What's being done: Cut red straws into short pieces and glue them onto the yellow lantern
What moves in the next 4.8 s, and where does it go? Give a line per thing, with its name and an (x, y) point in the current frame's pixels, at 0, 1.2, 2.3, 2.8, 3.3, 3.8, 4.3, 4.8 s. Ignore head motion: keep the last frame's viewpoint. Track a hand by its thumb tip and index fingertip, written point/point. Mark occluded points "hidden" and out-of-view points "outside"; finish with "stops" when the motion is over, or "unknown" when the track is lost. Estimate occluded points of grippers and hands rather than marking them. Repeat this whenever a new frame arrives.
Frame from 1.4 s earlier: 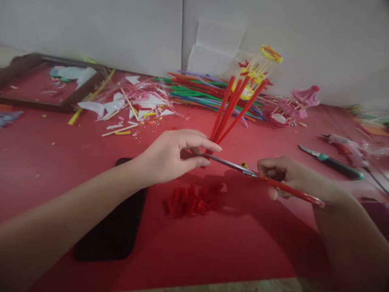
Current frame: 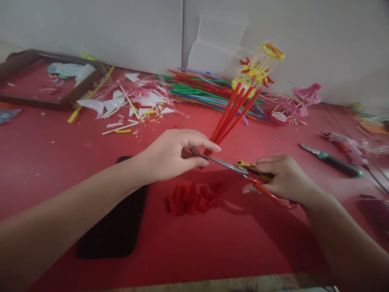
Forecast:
scissors with red and yellow handles: (249, 174) (259, 156) stops
bunch of red straws: (228, 119) (227, 139) (229, 149) (224, 141) (220, 143) (215, 146) (216, 143) (213, 138)
left hand: (207, 163)/(218, 153) (221, 187)/(226, 165) (214, 196)/(221, 177) (220, 164)/(227, 159) (228, 172)/(216, 162) (233, 185)/(223, 176) (230, 180)/(226, 180) (233, 178)/(220, 181)
right hand: (244, 190)/(261, 185) (214, 194)/(212, 180) (232, 192)/(230, 177) (228, 177)/(230, 159) (225, 179)/(225, 161) (227, 193)/(222, 169) (225, 187)/(220, 164) (226, 184)/(223, 171)

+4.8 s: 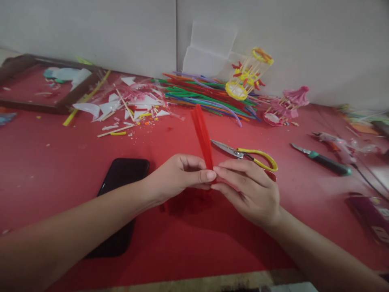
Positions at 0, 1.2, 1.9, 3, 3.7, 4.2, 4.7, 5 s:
scissors with red and yellow handles: (247, 156) (247, 156) (247, 156) (247, 156) (247, 156) (244, 157) (253, 172) (251, 174)
bunch of red straws: (204, 140) (202, 142) (197, 140) (203, 139) (209, 140) (202, 124) (201, 122) (205, 127)
left hand: (222, 177)/(210, 181) (228, 188)/(213, 189) (224, 181)/(221, 185) (217, 173)/(215, 165) (217, 174)/(218, 164) (201, 157)/(205, 147) (199, 156)/(204, 144) (201, 161)/(208, 149)
right hand: (216, 183)/(213, 171) (216, 188)/(218, 182) (214, 186)/(216, 188) (213, 178)/(214, 185) (214, 181)/(218, 179) (260, 170)/(263, 168) (249, 188)/(270, 179) (248, 190)/(268, 181)

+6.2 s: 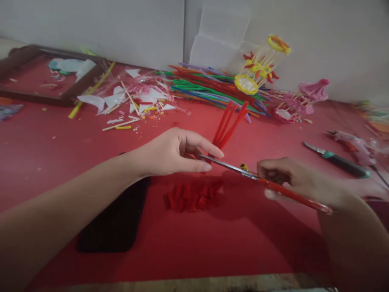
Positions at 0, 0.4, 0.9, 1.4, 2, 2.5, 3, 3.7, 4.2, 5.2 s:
scissors with red and yellow handles: (260, 179) (256, 179) (267, 168) (260, 152) (263, 156) stops
bunch of red straws: (226, 130) (222, 127) (216, 118) (212, 120) (221, 132) (220, 133) (222, 148) (224, 136) (235, 159) (247, 153)
left hand: (209, 169)/(222, 158) (207, 167)/(218, 155) (204, 162)/(214, 143) (207, 166)/(213, 142) (215, 180)/(223, 151) (209, 185)/(220, 155) (212, 173)/(215, 169) (212, 161)/(226, 157) (215, 180)/(233, 180) (227, 173)/(226, 157)
right hand: (257, 192)/(272, 188) (251, 186)/(270, 189) (257, 177)/(276, 177) (266, 163)/(276, 161) (207, 196)/(209, 178) (212, 192)/(212, 187) (249, 165)/(254, 168) (237, 164)/(231, 161) (232, 166)/(221, 165) (224, 166)/(224, 171)

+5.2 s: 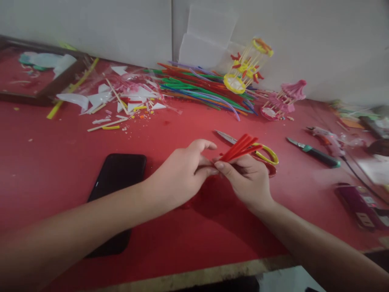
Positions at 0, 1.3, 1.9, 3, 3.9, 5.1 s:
bunch of red straws: (236, 150) (201, 140) (208, 139) (202, 140) (204, 143) (210, 147)
left hand: (218, 169)/(217, 154) (228, 161)/(221, 162) (228, 161)/(217, 163) (222, 154)/(210, 163) (222, 159)/(209, 166) (226, 168)/(216, 171)
right hand: (215, 163)/(215, 167) (222, 167)/(219, 165) (219, 167)/(219, 174) (222, 169)/(224, 146) (220, 165)/(216, 163) (215, 178)/(213, 163)

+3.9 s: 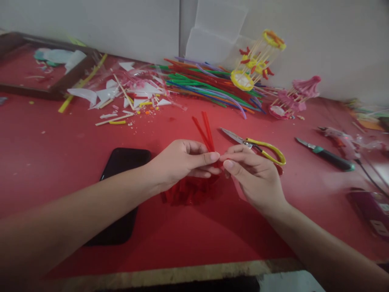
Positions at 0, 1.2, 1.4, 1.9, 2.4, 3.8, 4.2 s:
bunch of red straws: (208, 140) (214, 143) (214, 141) (214, 143) (208, 140) (218, 135) (222, 133)
left hand: (226, 157)/(212, 163) (230, 165)/(219, 168) (232, 164)/(221, 166) (233, 174)/(221, 171) (230, 158)/(214, 166) (231, 168)/(220, 164) (223, 163)/(223, 165)
right hand: (224, 163)/(220, 160) (219, 175)/(216, 160) (218, 172)/(214, 159) (218, 173)/(215, 161) (220, 171)/(219, 168) (217, 173)/(223, 183) (221, 171)/(223, 181)

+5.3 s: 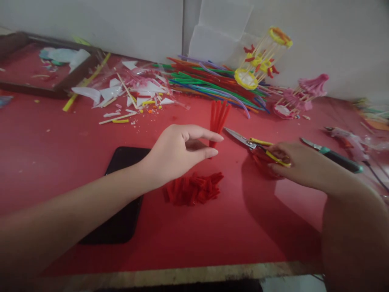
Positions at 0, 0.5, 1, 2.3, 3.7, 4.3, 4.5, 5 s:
scissors with red and yellow handles: (258, 148) (255, 148) (268, 160) (260, 172) (257, 143) stops
bunch of red straws: (217, 124) (210, 116) (206, 113) (221, 130) hidden (220, 133) stops
left hand: (220, 152)/(223, 141) (209, 144)/(214, 134) (207, 139)/(210, 126) (213, 160)/(223, 149) unknown
right hand: (268, 159)/(268, 157) (269, 162)/(268, 155) (264, 174)/(276, 168) (259, 190)/(271, 180) (260, 154)/(275, 154) (210, 183)/(211, 165) (211, 180)/(211, 164) (211, 183)/(215, 168)

